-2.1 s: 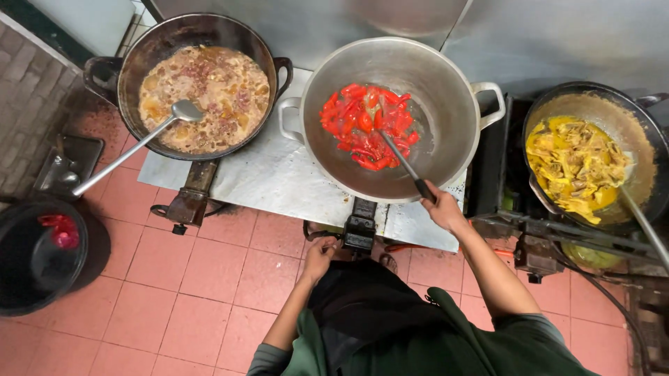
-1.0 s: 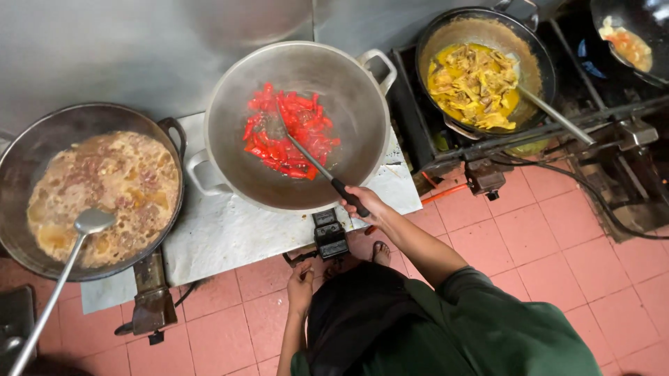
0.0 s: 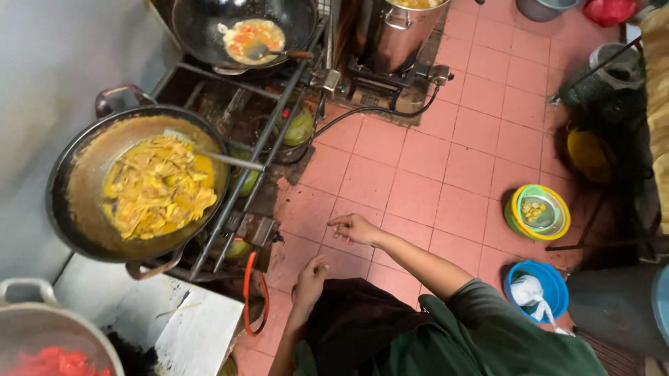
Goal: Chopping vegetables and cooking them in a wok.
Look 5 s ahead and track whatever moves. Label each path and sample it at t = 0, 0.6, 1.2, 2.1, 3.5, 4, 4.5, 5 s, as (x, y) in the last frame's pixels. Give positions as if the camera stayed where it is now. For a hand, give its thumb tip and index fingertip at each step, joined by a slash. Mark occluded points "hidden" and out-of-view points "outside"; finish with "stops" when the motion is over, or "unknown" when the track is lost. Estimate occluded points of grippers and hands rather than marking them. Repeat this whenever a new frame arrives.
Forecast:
metal spatula with brown wooden handle: (278, 53) (278, 53) outside (262, 21) (287, 10) outside (281, 17) (293, 6)
left hand: (324, 265)/(323, 255) (305, 128)/(303, 123) (289, 91)/(285, 91) (300, 88)/(295, 90) (293, 104)/(288, 104) (292, 116)/(287, 115) (294, 111)/(290, 109) (296, 113)/(291, 110)
right hand: (335, 230)/(327, 224) (311, 74)/(297, 53) outside outside/(291, 8) (310, 6)/(311, 10) (331, 10)/(327, 3) (316, 26)/(317, 30) (315, 22)/(322, 25)

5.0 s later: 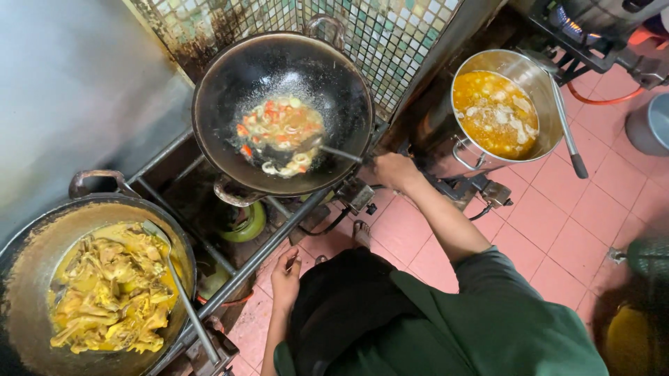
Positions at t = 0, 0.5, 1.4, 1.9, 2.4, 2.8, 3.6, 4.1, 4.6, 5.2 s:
metal spatula with brown wooden handle: (339, 153) (322, 121) (354, 166) hidden hidden hidden hidden hidden hidden hidden
left hand: (298, 257)/(296, 246) (307, 262)/(305, 253) (350, 252)/(351, 244) (474, 345)/(481, 343) outside outside outside outside outside outside
right hand: (360, 169)/(369, 169) (347, 157)/(346, 140) (386, 195)/(397, 177) (509, 339)/(519, 329) outside outside outside outside outside outside

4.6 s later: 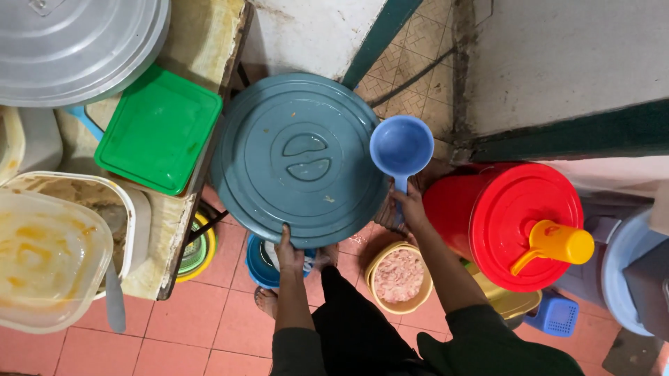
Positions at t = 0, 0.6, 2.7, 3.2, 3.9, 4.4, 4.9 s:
blue plastic water dipper: (401, 149) (546, 168) (279, 181) (282, 153) (285, 307) outside outside
large round teal bucket lid: (305, 158) (434, 155) hidden (284, 291) (278, 343) outside outside
left hand: (283, 227)/(282, 220) (425, 215)/(420, 189) unknown
right hand: (391, 190)/(389, 181) (492, 211)/(493, 195) (300, 202)/(304, 201) (313, 176)/(318, 177) (350, 314)/(353, 312) outside outside

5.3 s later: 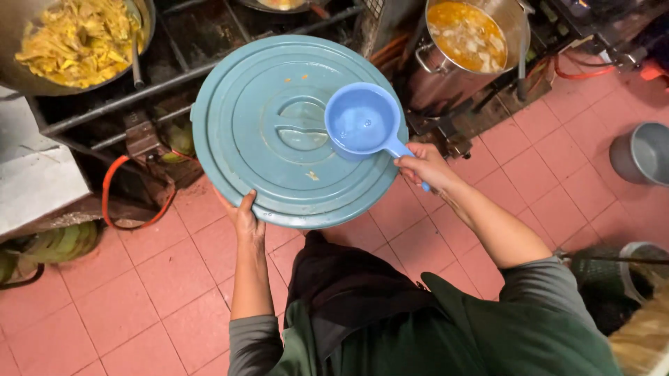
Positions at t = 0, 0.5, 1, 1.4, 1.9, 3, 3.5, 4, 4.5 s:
blue plastic water dipper: (364, 122) outside outside outside outside outside (182, 20) outside outside
large round teal bucket lid: (299, 129) (247, 77) (232, 54) (222, 64) (217, 40) (216, 144) (296, 264) (374, 374) outside
left hand: (256, 193)/(218, 179) (212, 140)/(176, 131) (224, 116)/(193, 115) (224, 126)/(207, 130) (219, 100)/(177, 108) (297, 208)/(269, 211) (381, 300)/(381, 341) (444, 347)/(465, 366) outside/(462, 374)
right hand: (397, 161)/(402, 164) (350, 17)/(354, 20) outside outside outside outside (243, 43)/(234, 34) (312, 347)/(298, 368) outside

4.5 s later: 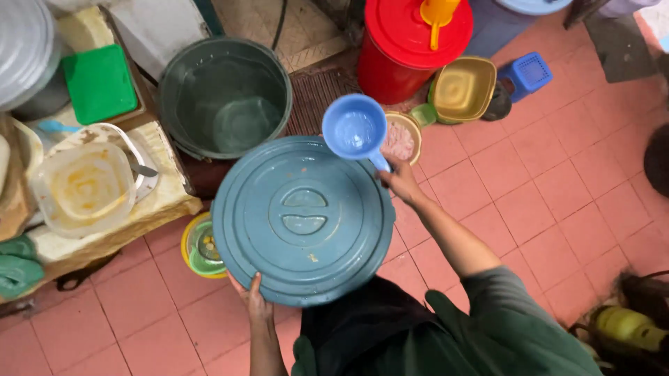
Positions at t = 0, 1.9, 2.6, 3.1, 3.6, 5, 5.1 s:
blue plastic water dipper: (355, 128) (219, 95) (239, 141) outside outside outside outside
large round teal bucket lid: (303, 218) (297, 190) (296, 210) outside outside outside outside
left hand: (260, 268)/(229, 261) (313, 249)/(291, 268) (326, 274)/(306, 296) outside outside outside outside
right hand: (378, 171)/(373, 156) (251, 99)/(249, 98) (286, 117)/(281, 117) (299, 322)/(296, 319) outside outside outside

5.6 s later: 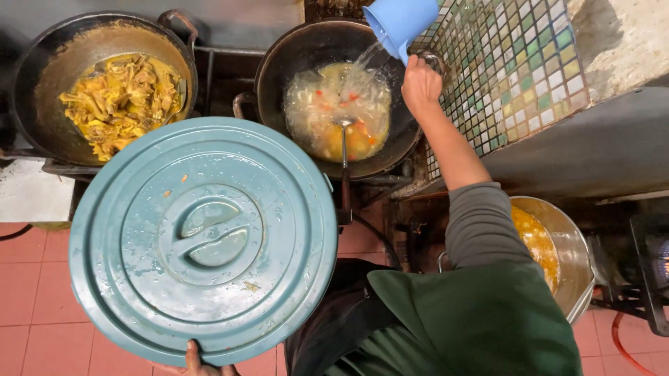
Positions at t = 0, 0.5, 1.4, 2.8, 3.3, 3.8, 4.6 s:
blue plastic water dipper: (401, 21) (288, 48) outside outside outside outside outside
large round teal bucket lid: (206, 239) (152, 309) outside hidden hidden outside outside
left hand: (193, 343)/(155, 344) outside outside unknown
right hand: (413, 78)/(415, 67) (311, 100)/(319, 89) outside outside outside outside outside

